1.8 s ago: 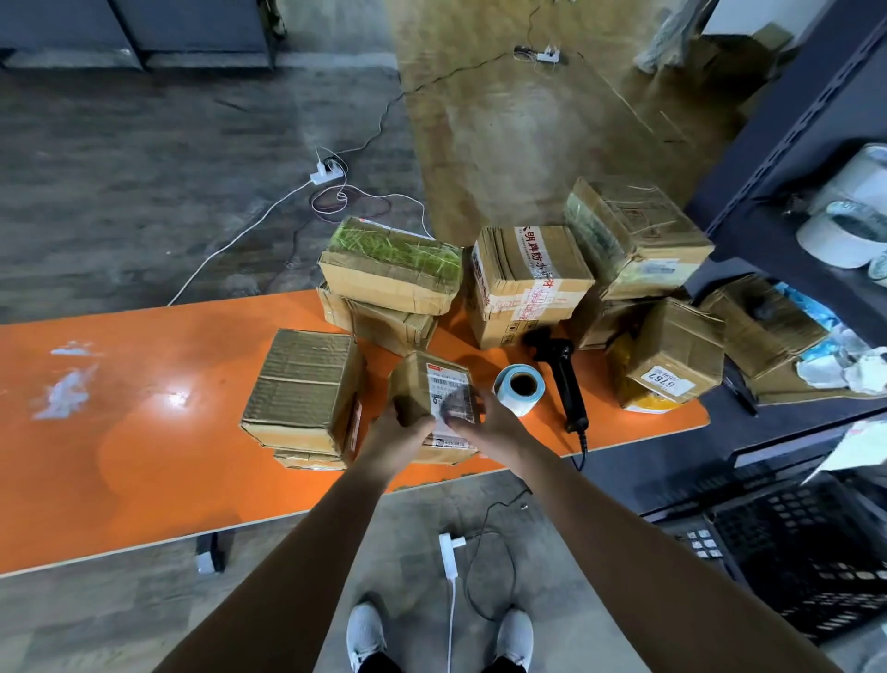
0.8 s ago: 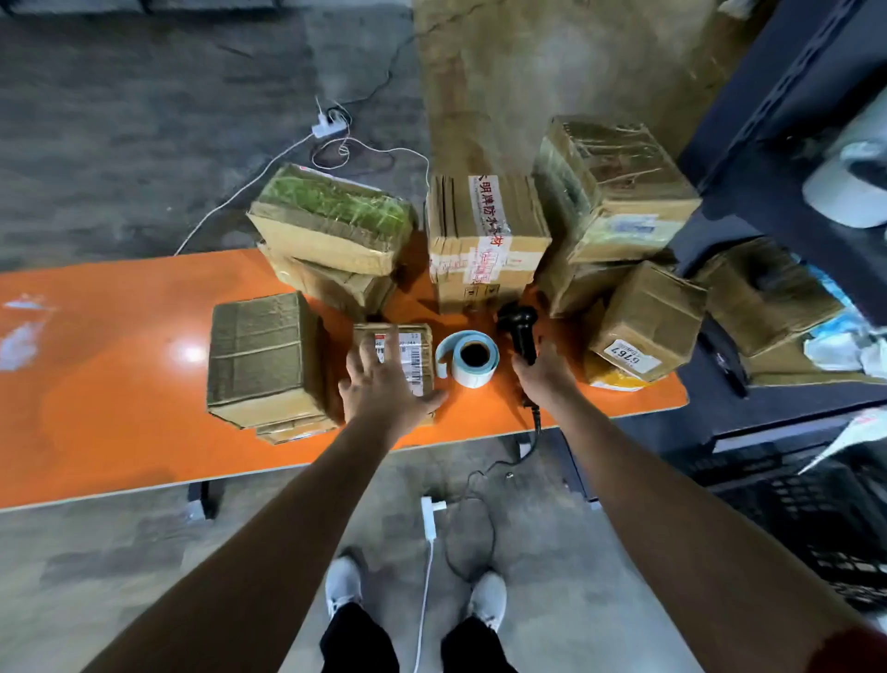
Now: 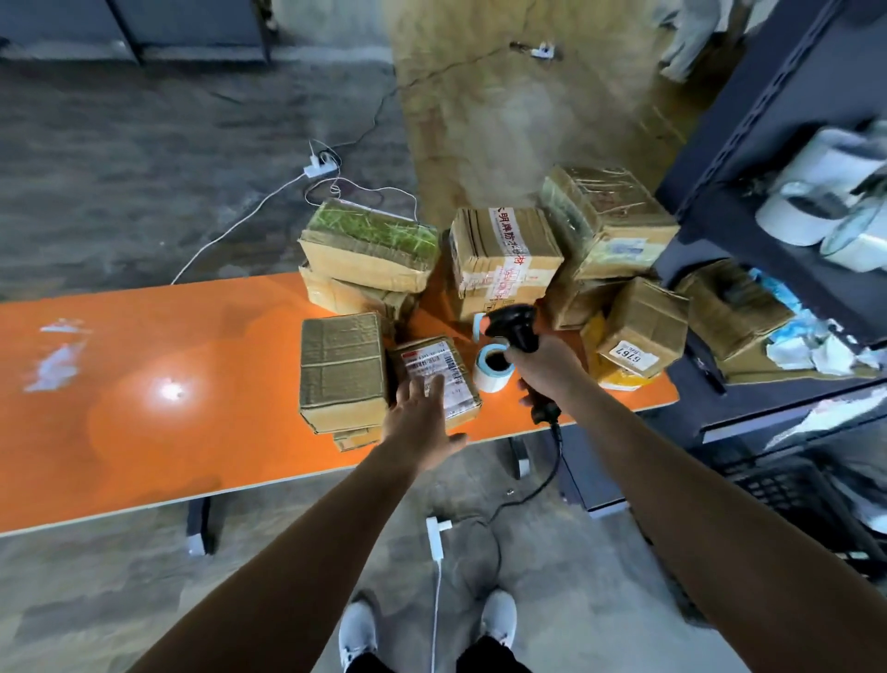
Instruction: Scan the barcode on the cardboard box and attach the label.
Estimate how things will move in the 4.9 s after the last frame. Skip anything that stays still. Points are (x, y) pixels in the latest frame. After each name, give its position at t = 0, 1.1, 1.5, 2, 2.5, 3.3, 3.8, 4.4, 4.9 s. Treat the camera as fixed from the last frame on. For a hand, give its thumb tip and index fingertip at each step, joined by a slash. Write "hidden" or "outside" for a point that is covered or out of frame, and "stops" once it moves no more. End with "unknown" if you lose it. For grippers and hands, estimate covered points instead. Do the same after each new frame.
black handheld barcode scanner: (525, 351) (470, 353) (537, 346) (553, 350) (557, 388) stops
roll of labels with blue backing: (493, 368) (493, 368) (493, 368) (493, 368) (492, 364) (497, 352) (506, 345) (490, 340) (493, 342)
left hand: (469, 434)/(436, 367) (466, 450)/(438, 397) (476, 432)/(449, 382) (487, 406)/(455, 358) (489, 402)/(459, 357) (455, 368)/(450, 341) (494, 337)/(490, 329) (481, 327)/(465, 310) (465, 321)/(469, 313)
right hand: (508, 355)/(511, 364) (465, 358)/(470, 370) (523, 350)/(528, 363) (534, 368)/(538, 370) (506, 349)/(522, 364) (523, 342)/(508, 330) (522, 331)/(516, 316) (507, 330)/(506, 307) (508, 331)/(509, 318)

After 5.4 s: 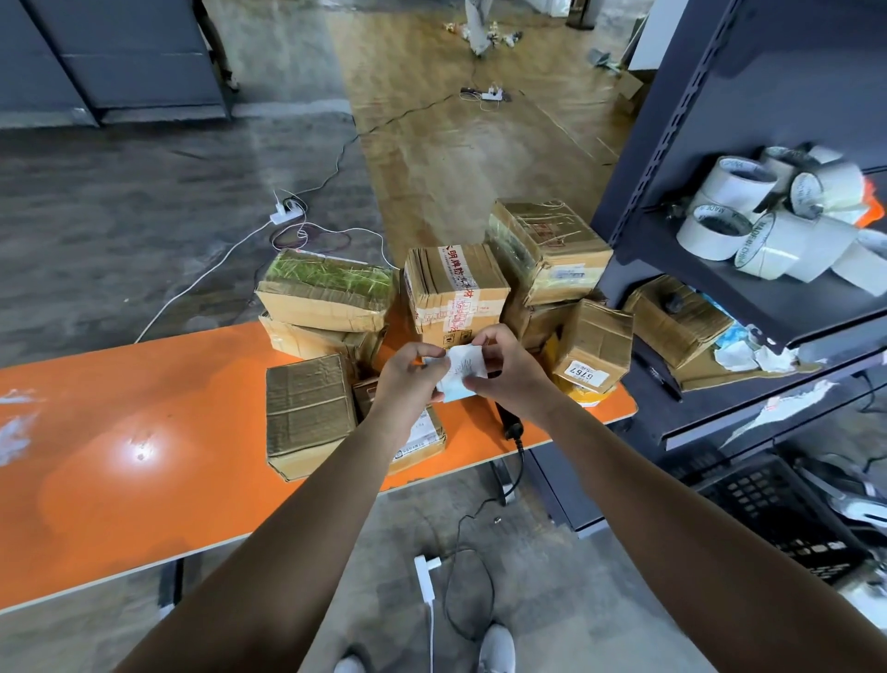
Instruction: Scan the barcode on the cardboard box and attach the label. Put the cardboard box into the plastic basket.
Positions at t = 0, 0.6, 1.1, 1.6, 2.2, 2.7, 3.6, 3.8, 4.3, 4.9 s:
small flat cardboard box with red-marked shipping label: (410, 429) (410, 429) (410, 429) (410, 429) (410, 429) (410, 429) (410, 429) (395, 414) (404, 411) (557, 507)
roll of labels with blue backing: (463, 372) (467, 378) (463, 405) (460, 413) (471, 399) stops
white sticker label: (455, 369) (461, 374) (439, 391) (421, 419) (410, 436) (403, 436) (400, 445) (403, 442) (412, 436) (539, 542)
left hand: (447, 357)/(443, 354) (443, 365)/(445, 365) (419, 392)/(424, 383) (402, 424)/(408, 413) (390, 444)/(397, 438) (381, 445)/(373, 443) (386, 469)/(382, 441) (383, 462)/(381, 443) (400, 447)/(383, 425) (505, 484)/(484, 470)
right hand: (463, 381)/(474, 348) (471, 389)/(474, 330) (477, 408)/(454, 372) (449, 392)/(446, 391) (418, 415)/(428, 423) (410, 417)/(412, 418) (401, 430)/(422, 410) (402, 425)/(440, 397) (419, 407)/(439, 399) (585, 522)/(606, 502)

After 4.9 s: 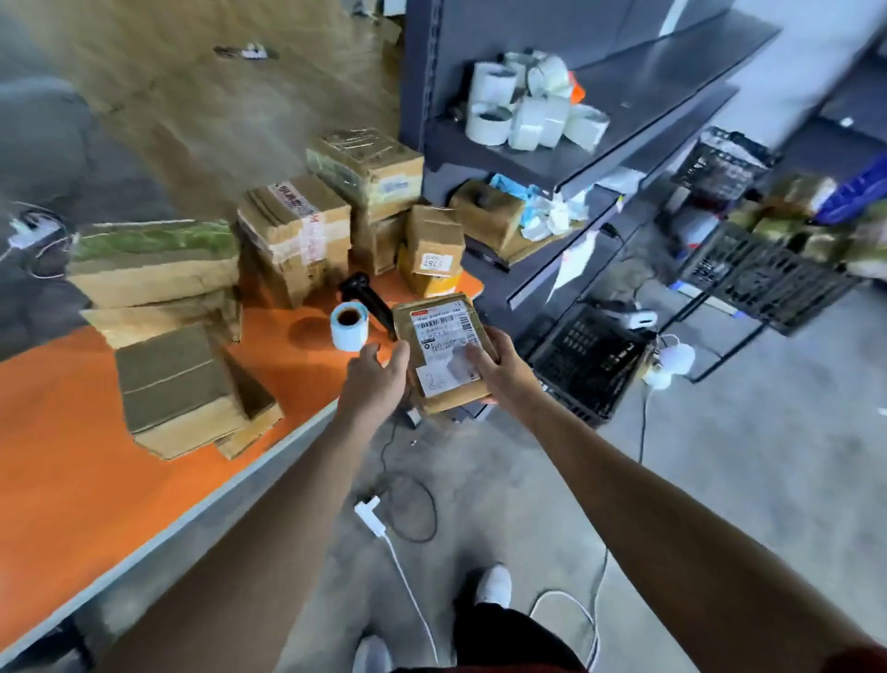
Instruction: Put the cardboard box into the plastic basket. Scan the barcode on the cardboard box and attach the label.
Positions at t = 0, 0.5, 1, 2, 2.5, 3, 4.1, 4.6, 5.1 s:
small flat cardboard box with red-marked shipping label: (446, 351) (746, 479) outside (859, 321) (726, 293) (599, 345) (562, 371) stops
white sticker label: (442, 376) (742, 508) outside (880, 337) (743, 300) (608, 351) (569, 377) stops
left hand: (402, 342)/(383, 349) (730, 468)/(681, 420) outside (842, 330)/(795, 310) (730, 302)/(696, 302) (610, 353)/(588, 349) (615, 352)/(584, 340) (760, 276)/(725, 267) (855, 351)/(847, 343)
right hand: (467, 343)/(477, 330) (788, 494)/(796, 479) outside (886, 315)/(871, 306) (744, 280)/(723, 284) (605, 335)/(598, 333) (598, 331)/(590, 322) (738, 256)/(715, 236) (828, 308)/(786, 268)

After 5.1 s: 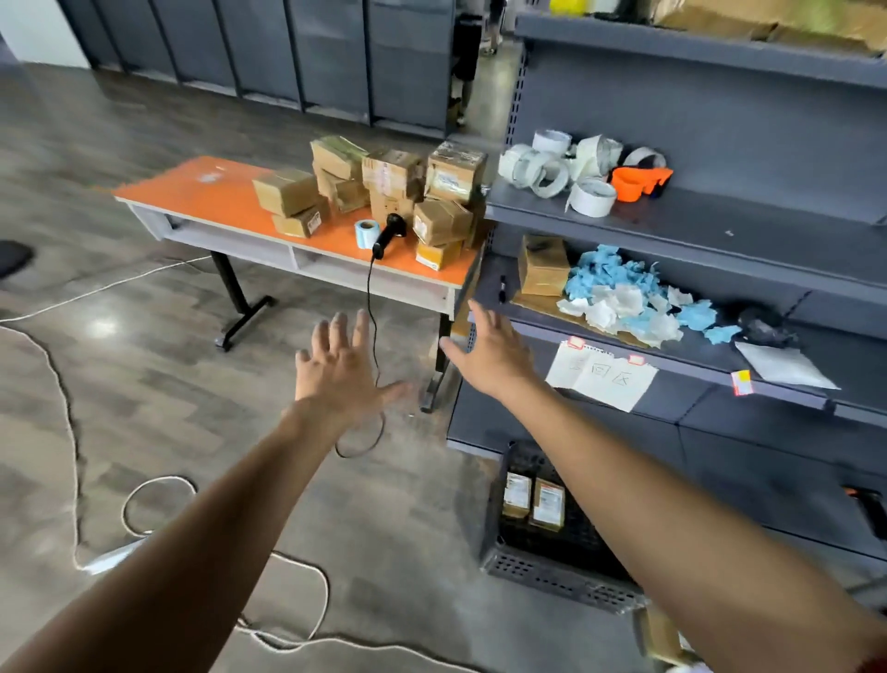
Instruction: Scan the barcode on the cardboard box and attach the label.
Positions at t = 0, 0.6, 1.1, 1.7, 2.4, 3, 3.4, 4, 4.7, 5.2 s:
taped cardboard box with blue-edged shipping label: (286, 191) (286, 191) (286, 191) (286, 191) (316, 168) (343, 200) (344, 206) (343, 209) (339, 202) (334, 199)
black handheld barcode scanner: (388, 233) (388, 233) (388, 233) (388, 233) (388, 233) (388, 233) (388, 233) (388, 233) (389, 217) (345, 184)
left hand: (413, 379)/(359, 301) (265, 278)/(223, 222) (283, 195)/(254, 156) (298, 184)/(285, 158) (307, 147)/(320, 170) (324, 184)/(331, 192) (330, 205)/(335, 200) (335, 218)/(336, 199) (331, 212)/(332, 192) (318, 216)/(326, 193)
right hand: (442, 333)/(471, 296) (292, 252)/(323, 227) (304, 187)/(325, 175) (311, 173)/(330, 167) (342, 169)/(350, 182) (345, 190)/(362, 198) (347, 198)/(367, 199) (368, 204)/(377, 206) (378, 214)/(389, 220) (339, 185)/(338, 194)

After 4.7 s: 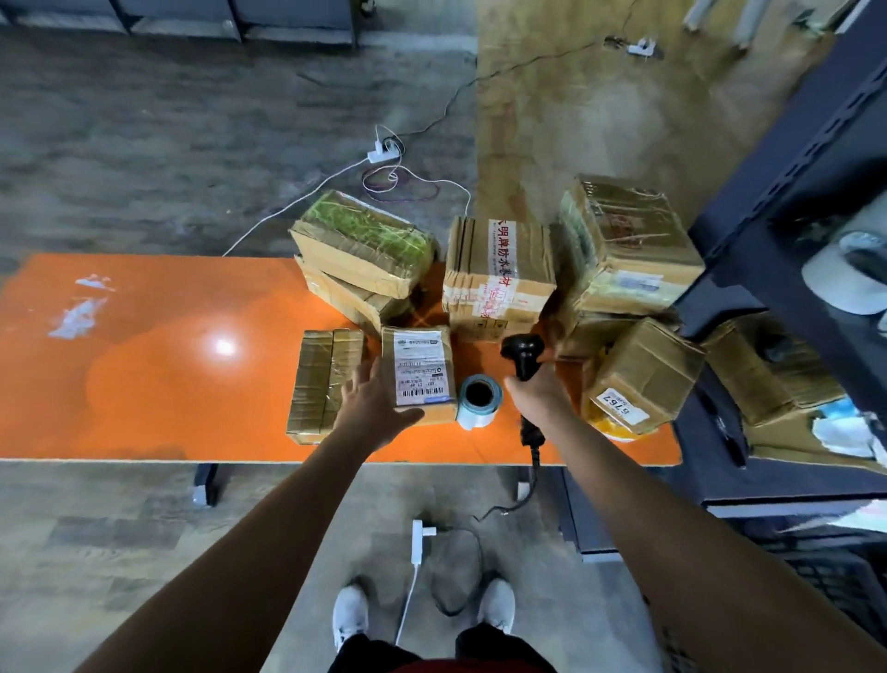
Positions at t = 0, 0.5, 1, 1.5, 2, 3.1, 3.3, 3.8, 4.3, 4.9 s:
black handheld barcode scanner: (527, 377) (466, 381) (463, 396) (520, 393) (526, 383) (512, 363) stops
roll of labels with blue backing: (478, 400) (478, 400) (478, 400) (478, 400) (478, 400) (481, 373) (467, 358) (417, 373) (411, 376) (405, 383)
left hand: (422, 413)/(394, 354) (401, 434)/(385, 361) (400, 428)/(381, 350) (439, 416)/(409, 342) (459, 412)/(431, 344) (429, 428)/(415, 375) (425, 428)/(410, 374) (397, 367)/(404, 373) (395, 391)/(386, 373) (396, 401)/(381, 371)
right hand: (507, 380)/(524, 378) (446, 382)/(450, 402) (440, 395)/(446, 411) (505, 392)/(507, 407) (517, 393)/(522, 390) (486, 376)/(492, 377) (480, 365)/(484, 362) (435, 392)/(430, 377) (421, 383)/(434, 357) (420, 386)/(416, 357)

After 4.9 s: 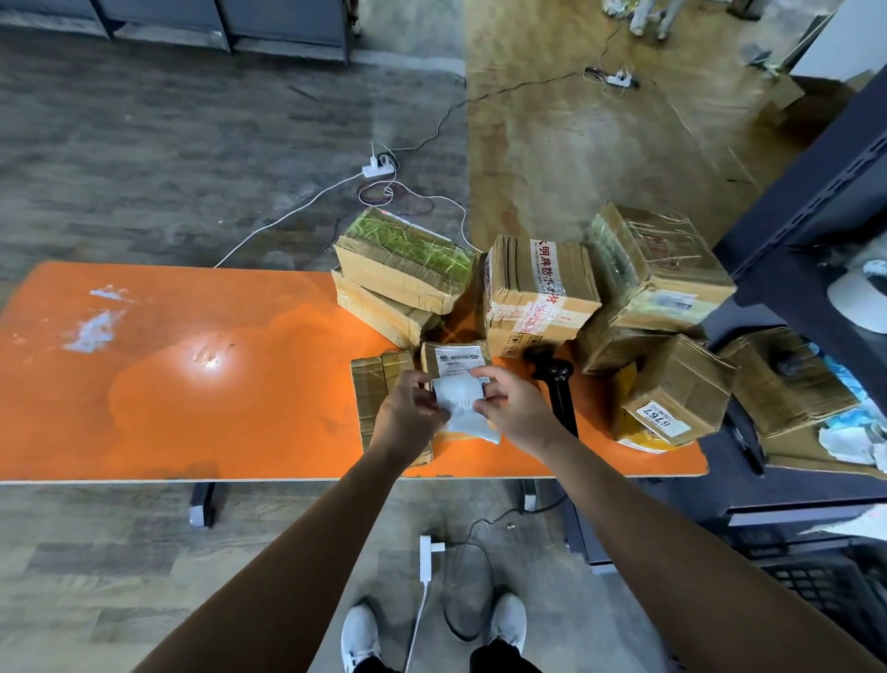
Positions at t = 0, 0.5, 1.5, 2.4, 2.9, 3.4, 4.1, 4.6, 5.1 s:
roll of labels with blue backing: (460, 398) (462, 399) (472, 387) (506, 376) (509, 372) (523, 383) (530, 388) stops
white sticker label: hidden (456, 394) (460, 384) (453, 377) (445, 388) (446, 387) (451, 386) stops
left hand: (449, 416)/(434, 386) (448, 413)/(439, 382) (439, 377)/(443, 377) (430, 378)/(430, 388) (434, 380)/(421, 377) (445, 379)/(423, 377) (431, 366)/(424, 377) (439, 361)/(435, 372) (436, 373)/(434, 377)
right hand: (473, 401)/(467, 372) (477, 389)/(473, 378) (488, 387)/(474, 344) (521, 379)/(513, 342) (525, 377)/(513, 340) (539, 391)/(523, 366) (481, 378)/(466, 371) (472, 363)/(464, 364) (469, 367)/(468, 371)

